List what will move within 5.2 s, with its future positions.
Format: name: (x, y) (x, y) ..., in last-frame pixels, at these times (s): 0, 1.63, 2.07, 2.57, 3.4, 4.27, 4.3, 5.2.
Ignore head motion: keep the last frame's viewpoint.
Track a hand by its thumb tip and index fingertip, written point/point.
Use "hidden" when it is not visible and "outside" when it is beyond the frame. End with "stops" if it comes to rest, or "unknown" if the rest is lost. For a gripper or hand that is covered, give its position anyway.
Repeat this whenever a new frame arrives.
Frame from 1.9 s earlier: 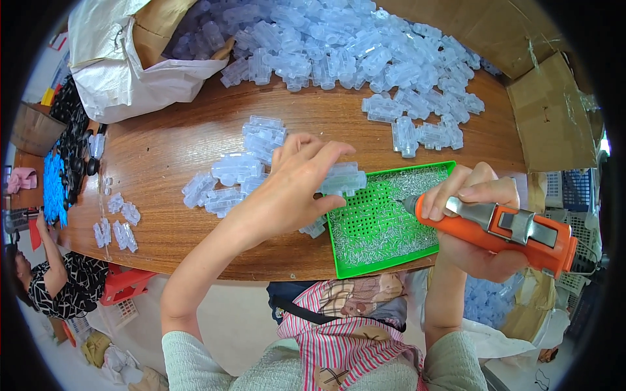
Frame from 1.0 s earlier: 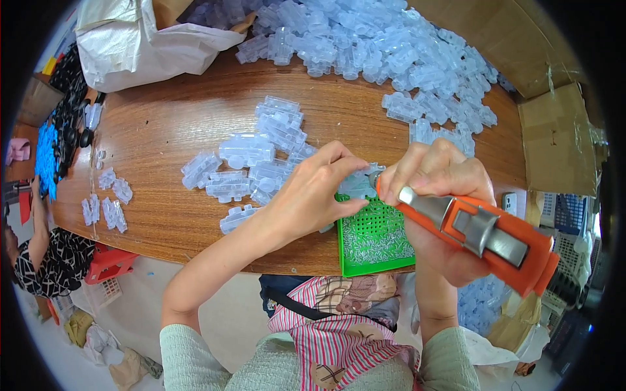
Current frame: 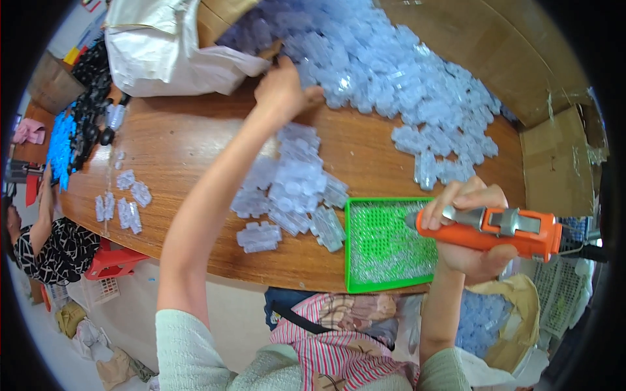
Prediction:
orange electric screwdriver: (487, 229) (480, 235) (505, 248) (484, 242) (470, 225) (497, 233) (497, 234) (447, 239)
translucent plastic housing: hidden (368, 196) (371, 190) (373, 205) (374, 209) (243, 132) stops
translucent plastic housing: hidden (341, 128) (341, 128) (341, 128) (341, 128) (343, 129) (343, 129) (344, 191)
left hand: (317, 91)/(284, 67) (359, 216)/(369, 160) (369, 214)/(398, 160) (372, 228)/(383, 160) (373, 224)/(384, 185) (327, 134)/(337, 110) (328, 138)/(339, 112) (343, 207)/(343, 155)
right hand: (515, 266)/(459, 200) (519, 303)/(472, 204) (536, 319)/(511, 224) (514, 308)/(472, 214) (503, 277)/(439, 194) (518, 277)/(473, 203) (518, 279)/(473, 204) (473, 283)/(415, 217)

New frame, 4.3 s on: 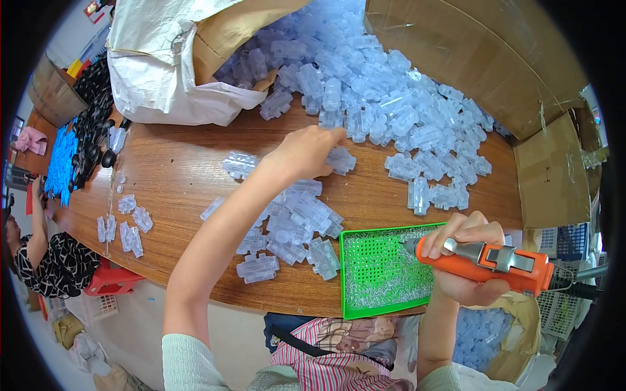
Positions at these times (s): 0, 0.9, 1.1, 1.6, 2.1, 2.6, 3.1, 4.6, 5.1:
orange electric screwdriver: (484, 261) (436, 268) (428, 267) (434, 270) (450, 269) (426, 275) (476, 258) (468, 252) (461, 250)
translucent plastic housing: (338, 160) (337, 226) (347, 230) (357, 226) (360, 230) (363, 225) (345, 230) hidden hidden
left hand: (323, 169)/(334, 142) (337, 240)/(336, 191) (344, 250)/(343, 221) (352, 245)/(352, 218) (354, 248)/(352, 220) (354, 244)/(353, 217) (338, 253)/(334, 230) (270, 162)/(258, 147) (279, 119)/(258, 113)
right hand: (505, 302)/(461, 234) (461, 308)/(405, 248) (456, 309)/(401, 245) (466, 304)/(407, 248) (488, 337)/(433, 246) (450, 337)/(393, 246) (532, 306)/(468, 247) (491, 281)/(444, 233) (473, 280)/(428, 232)

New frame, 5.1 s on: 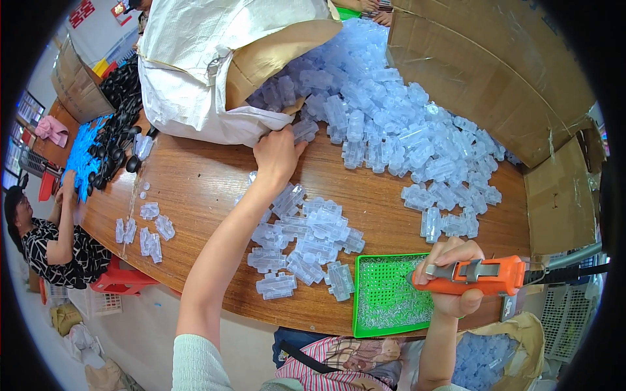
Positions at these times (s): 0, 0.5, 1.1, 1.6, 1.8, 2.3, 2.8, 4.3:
orange electric screwdriver: (468, 276) (470, 276) (437, 287) (434, 289) (447, 303) (472, 303) (481, 309) (480, 274)
translucent plastic housing: (304, 130) (344, 215) (370, 256) (371, 255) (372, 257) (356, 271) (382, 261) hidden
left hand: (304, 145)/(285, 137) (334, 223)/(327, 195) (361, 270)/(363, 243) (362, 269)/(365, 242) (364, 272)/(367, 244) (357, 286)/(351, 257) (380, 278)/(392, 216) (287, 231)/(279, 197)
right hand: (476, 302)/(438, 259) (481, 303)/(443, 255) (461, 320)/(407, 265) (451, 326)/(404, 269) (480, 352)/(430, 281) (508, 364)/(473, 288) (510, 365)/(480, 291) (511, 304)/(461, 252)

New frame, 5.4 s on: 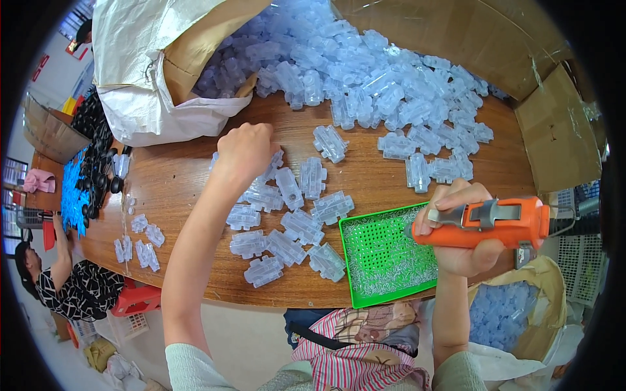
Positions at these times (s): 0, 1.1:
orange electric screwdriver: (479, 224) (420, 252)
translucent plastic housing: (331, 143) (339, 207)
left hand: (279, 152)/(266, 145) (336, 222)/(334, 184)
right hand: (499, 255)/(441, 204) (438, 281)/(382, 239)

